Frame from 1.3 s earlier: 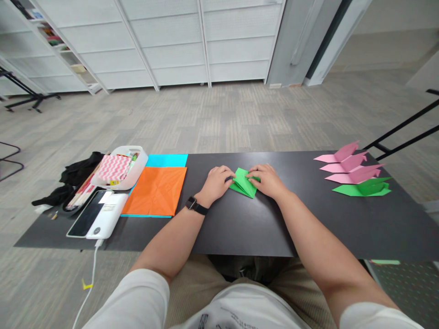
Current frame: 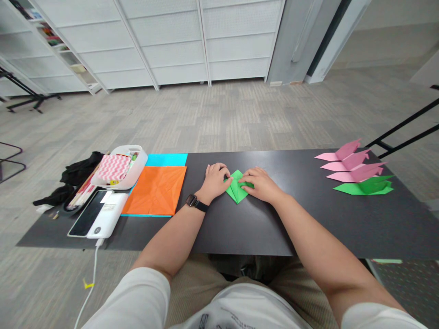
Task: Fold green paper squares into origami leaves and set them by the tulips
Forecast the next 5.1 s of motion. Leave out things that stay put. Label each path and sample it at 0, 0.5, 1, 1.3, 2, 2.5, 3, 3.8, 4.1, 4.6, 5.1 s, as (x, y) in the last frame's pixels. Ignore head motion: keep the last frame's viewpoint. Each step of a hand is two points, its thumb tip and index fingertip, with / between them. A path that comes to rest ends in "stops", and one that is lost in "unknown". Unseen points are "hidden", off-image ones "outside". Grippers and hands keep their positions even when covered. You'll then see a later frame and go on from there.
left hand: (231, 179)/(229, 178) (232, 178)/(233, 175) (239, 186)/(237, 177) (240, 190)/(237, 177) (242, 198)/(235, 174) (240, 187)/(239, 175) (240, 189)/(234, 174) (235, 183)/(235, 176) (235, 183)/(236, 177) (233, 181)/(237, 182) (237, 185)/(238, 185)
right hand: (243, 187)/(238, 184) (244, 180)/(239, 178) (245, 180)/(239, 178) (245, 181)/(239, 177) (244, 182)/(239, 177) (245, 182)/(239, 178) (244, 182)/(240, 178) (246, 180)/(243, 175) (247, 181)/(244, 177) (248, 181)/(243, 181) (247, 184)/(242, 184)

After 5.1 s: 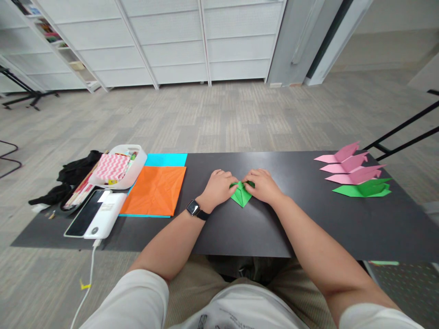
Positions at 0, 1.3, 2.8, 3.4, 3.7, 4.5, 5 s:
green origami paper: (241, 192) (242, 192) (242, 187) (241, 180) (241, 180) (240, 180) (238, 181)
left hand: (237, 186)/(237, 186) (235, 187)/(230, 186) (240, 186)/(236, 177) (234, 183)/(233, 168) (232, 183)/(237, 175) (235, 186)/(234, 183) (232, 174)/(231, 176)
right hand: (247, 185)/(242, 185) (250, 183)/(247, 184) (249, 176)/(251, 182) (252, 181)/(246, 178) (253, 179)/(246, 176) stops

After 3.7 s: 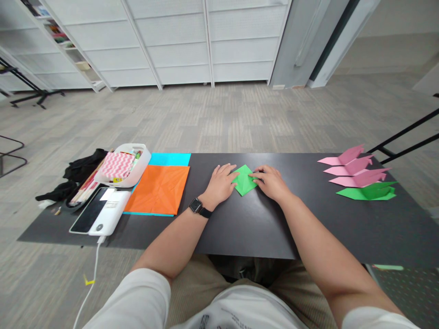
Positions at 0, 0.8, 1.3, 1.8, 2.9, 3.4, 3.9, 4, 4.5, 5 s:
left hand: (235, 184)/(240, 176) (238, 186)/(237, 183) (235, 175)/(235, 176) (239, 176)/(238, 177) (234, 174)/(230, 179) (236, 175)/(235, 165) (237, 178)/(244, 170) (238, 177)/(243, 168) (224, 173)/(232, 167) (229, 178)/(231, 175)

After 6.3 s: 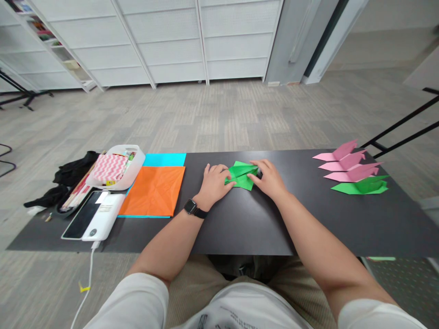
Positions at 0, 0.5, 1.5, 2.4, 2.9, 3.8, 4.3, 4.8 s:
left hand: (233, 183)/(230, 181) (234, 184)/(235, 180) (236, 186)/(241, 187) (242, 191)/(242, 188) (241, 192)/(242, 187) (240, 191)/(242, 187) (238, 189)/(243, 185) (239, 188)/(242, 181)
right hand: (250, 174)/(249, 163) (249, 176)/(248, 160) (244, 180)/(259, 156) (257, 168)/(269, 156) (244, 179)/(255, 158) (253, 169)/(262, 157) (261, 166)/(260, 160) (251, 180)/(239, 177)

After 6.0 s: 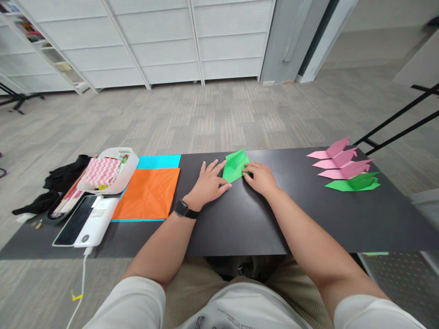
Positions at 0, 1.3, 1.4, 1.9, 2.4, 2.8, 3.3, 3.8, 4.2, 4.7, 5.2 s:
green origami paper: (235, 167) (232, 184) (232, 184) (233, 184) (232, 179) (236, 174) (236, 174) (236, 173) (236, 173) (233, 180) (232, 180)
left hand: (230, 186)/(230, 186) (224, 180)/(224, 181) (224, 181)/(225, 181) (228, 184)/(232, 179) (225, 179)/(229, 177) (227, 183)/(234, 179) (220, 187)/(232, 191) (220, 188)/(231, 194) (226, 185)/(234, 185) (227, 181)/(227, 178) (229, 193)/(227, 179)
right hand: (244, 174)/(241, 173) (239, 183)/(239, 184) (239, 183)/(239, 184) (239, 182)/(232, 175) (240, 178)/(232, 176) (244, 175)/(236, 172) (244, 175)/(237, 172) (244, 175)/(237, 172) (244, 175)/(238, 172) (239, 181)/(233, 178) (240, 181)/(233, 178)

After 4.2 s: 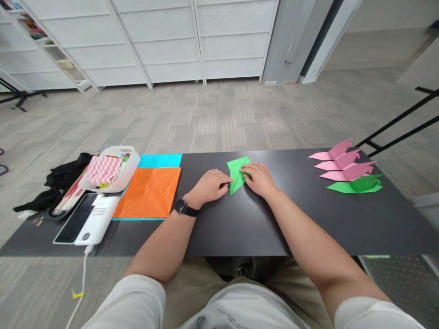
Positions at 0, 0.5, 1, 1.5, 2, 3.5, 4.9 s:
green origami paper: (237, 174) (234, 180) (233, 180) (233, 180) (234, 183) (239, 183) (238, 179)
left hand: (227, 186)/(235, 186) (228, 181)/(228, 179) (230, 194)/(228, 179) (230, 203)/(229, 179) (232, 188)/(231, 181) (236, 196)/(235, 185) (227, 187)/(234, 179)
right hand: (245, 176)/(239, 172) (240, 181)/(234, 178) (241, 181)/(234, 178) (241, 181)/(234, 177) (240, 184)/(236, 181) (246, 174)/(242, 170) (252, 177)/(238, 173)

